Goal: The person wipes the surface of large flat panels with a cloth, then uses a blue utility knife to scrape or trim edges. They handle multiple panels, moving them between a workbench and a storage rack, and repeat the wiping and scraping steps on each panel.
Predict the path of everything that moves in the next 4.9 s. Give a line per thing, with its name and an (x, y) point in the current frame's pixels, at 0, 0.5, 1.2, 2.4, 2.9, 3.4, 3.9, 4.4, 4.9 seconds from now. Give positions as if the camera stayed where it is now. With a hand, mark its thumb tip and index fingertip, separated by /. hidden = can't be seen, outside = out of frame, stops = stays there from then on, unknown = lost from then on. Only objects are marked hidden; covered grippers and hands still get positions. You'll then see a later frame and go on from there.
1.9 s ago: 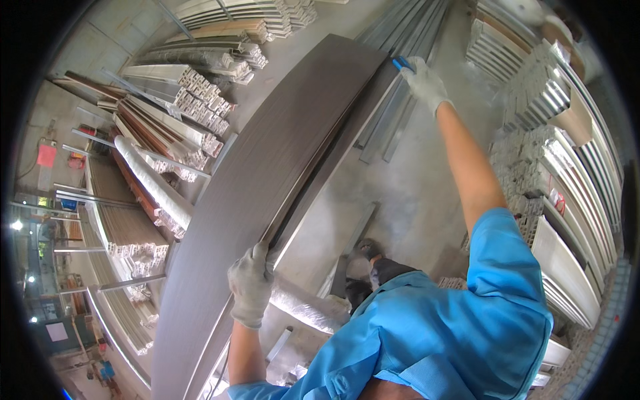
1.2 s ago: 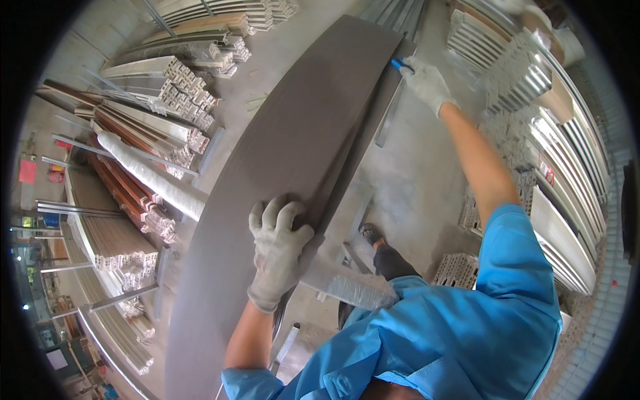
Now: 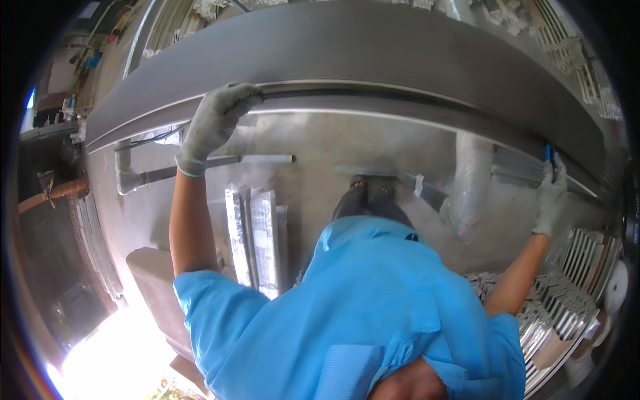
blue utility knife: (549, 156) (545, 159) (393, 114) (321, 97) (217, 110) (403, 121) (410, 119) (406, 121) (162, 112)
black rubber seal strip: (340, 92) (343, 88) (313, 84) (208, 102) (192, 107) (183, 106) (169, 111) (171, 113) (135, 118)
left hand: (254, 104)/(260, 95) (261, 91)/(264, 86) (288, 99)/(287, 96) (167, 126)/(163, 122) (175, 121)/(169, 118) (159, 121)/(162, 112) (139, 122)/(142, 119) (127, 130)/(128, 126) (127, 125)/(131, 121)
right hand: (550, 160)/(555, 153) (547, 163)/(553, 158) (385, 120)/(407, 117) (311, 104)/(335, 102) (210, 126)/(228, 110) (389, 127)/(421, 125) (399, 123)/(424, 112) (397, 124)/(421, 117) (159, 123)/(169, 117)

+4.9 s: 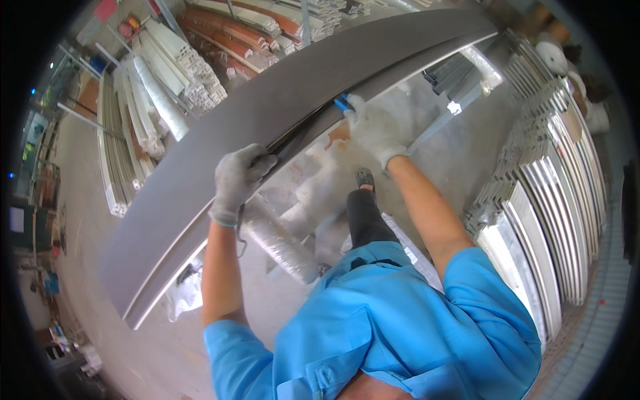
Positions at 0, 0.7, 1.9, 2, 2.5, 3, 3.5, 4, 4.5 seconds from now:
blue utility knife: (343, 104) (345, 103) (215, 205) (219, 202) (225, 201) (238, 199) (238, 201) (152, 291) (144, 300)
black rubber seal strip: (298, 130) (261, 209) (179, 235) (178, 251) (171, 263) (161, 280) (150, 291) (144, 301) (136, 304)
left hand: (272, 157)/(266, 159) (201, 303)/(204, 301) (156, 268)/(158, 269) (162, 287)/(167, 286) (126, 329)/(133, 331) (130, 312)/(137, 312) (129, 308)/(136, 316) (134, 305)/(136, 312) (134, 313)/(136, 308)
right hand: (353, 110)/(358, 104) (351, 108)/(354, 98) (220, 217)/(229, 209) (224, 215)/(234, 206) (227, 210)/(235, 192) (236, 206)/(249, 197) (232, 206)/(247, 193) (153, 301)/(159, 295) (147, 310)/(149, 300)

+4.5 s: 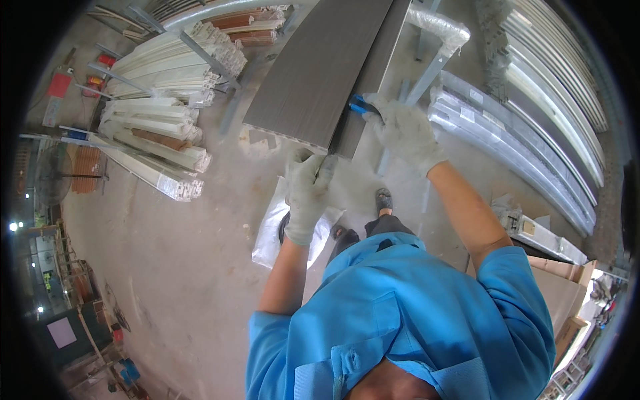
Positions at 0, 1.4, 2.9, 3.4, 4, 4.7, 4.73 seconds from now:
blue utility knife: (360, 105) (359, 117) (366, 121) (411, 134) (344, 211) (345, 194) (346, 194)
black rubber seal strip: (336, 138) (353, 132) (344, 134) (336, 145) (344, 146) (328, 153) (327, 153)
left hand: (333, 159)/(328, 161) (335, 161)/(332, 166) (324, 158)/(317, 166) (320, 186)/(320, 176) (323, 214)/(325, 189) (303, 204)/(310, 209) (304, 204)/(312, 210)
right hand: (370, 115)/(368, 100) (365, 128)/(371, 121) (371, 134)/(377, 120) (397, 150)/(412, 120) (362, 234)/(348, 207) (360, 212)/(363, 199) (361, 212)/(363, 199)

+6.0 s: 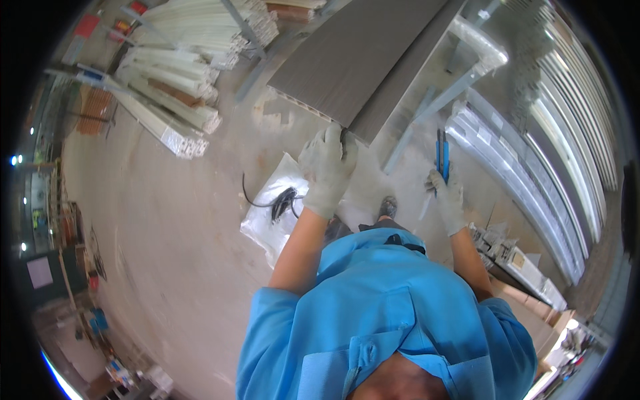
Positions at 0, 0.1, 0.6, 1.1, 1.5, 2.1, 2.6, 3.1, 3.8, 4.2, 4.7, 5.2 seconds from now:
blue utility knife: (442, 157) (436, 141) (387, 92) (435, 90) (469, 91) (509, 96) (537, 209) hidden hidden (534, 25) (538, 35) (533, 32)
black rubber seal strip: (280, 202) (280, 202) (280, 202) (280, 202) (281, 198) (343, 183) (503, 219) (565, 163) (578, 53) (501, 16) (457, 45) (415, 77)
left hand: (347, 137)/(340, 127) (346, 138)/(339, 126) (364, 136)/(359, 122) (293, 197)/(295, 199) (285, 198)/(286, 196) (344, 213)/(348, 209) (490, 208)/(490, 196) (424, 179)/(421, 181) unknown
right hand: (432, 167)/(434, 163) (428, 150)/(434, 140) (384, 115)/(370, 89) (412, 100)/(425, 84) (416, 96)/(430, 88) (475, 85)/(468, 82) (501, 217)/(489, 208) unknown

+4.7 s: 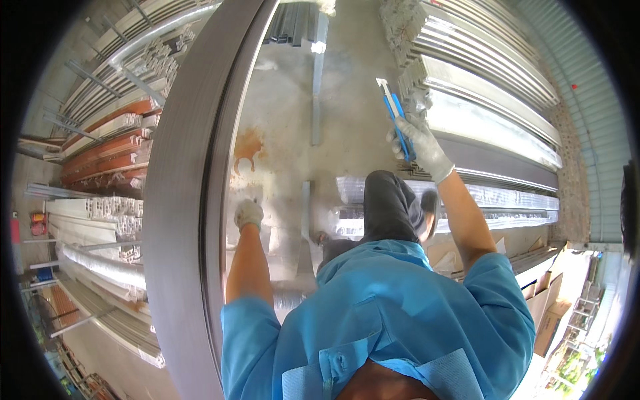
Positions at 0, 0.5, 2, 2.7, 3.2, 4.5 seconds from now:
blue utility knife: (397, 115) (389, 86) (441, 61) stops
black rubber seal strip: (283, 203) (271, 241) (286, 180) (271, 221) (294, 201) (277, 177)
left hand: (257, 207)/(254, 209) (250, 241)/(240, 241) (197, 192)/(207, 198) (243, 169)/(243, 159) (256, 97)/(257, 99) (272, 101)/(268, 111)
right hand: (397, 119)/(392, 121) (390, 91)/(388, 95) (372, 68)/(370, 69) (228, 36)/(221, 35) (230, 26)/(222, 27) (241, 1)/(238, 2)

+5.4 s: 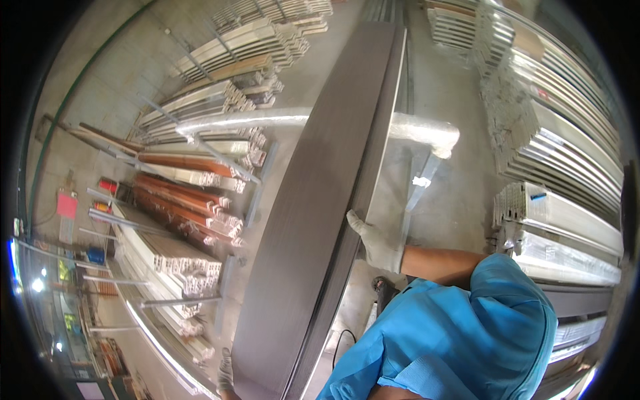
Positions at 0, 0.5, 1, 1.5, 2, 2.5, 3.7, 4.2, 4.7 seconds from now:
long gray-brown panel: (315, 220) (355, 212) (458, 186) (534, 199) (553, 238) (566, 277) (550, 300) (541, 302) (527, 303)
left hand: (222, 350)/(213, 350) (248, 355)/(248, 359) (321, 325)/(302, 324) (400, 271)/(370, 257) (427, 241)/(403, 219) (484, 253)/(469, 232) (510, 272)/(490, 269) (503, 281)/(486, 277) (499, 281)/(484, 279)
right hand: (349, 213)/(341, 221) (398, 193)/(392, 200) (499, 179)/(474, 184) (556, 207)/(534, 211) (569, 251)/(554, 246) (569, 294)/(554, 289) (551, 322)/(543, 318) (543, 322)/(536, 319) (535, 320)/(526, 328)

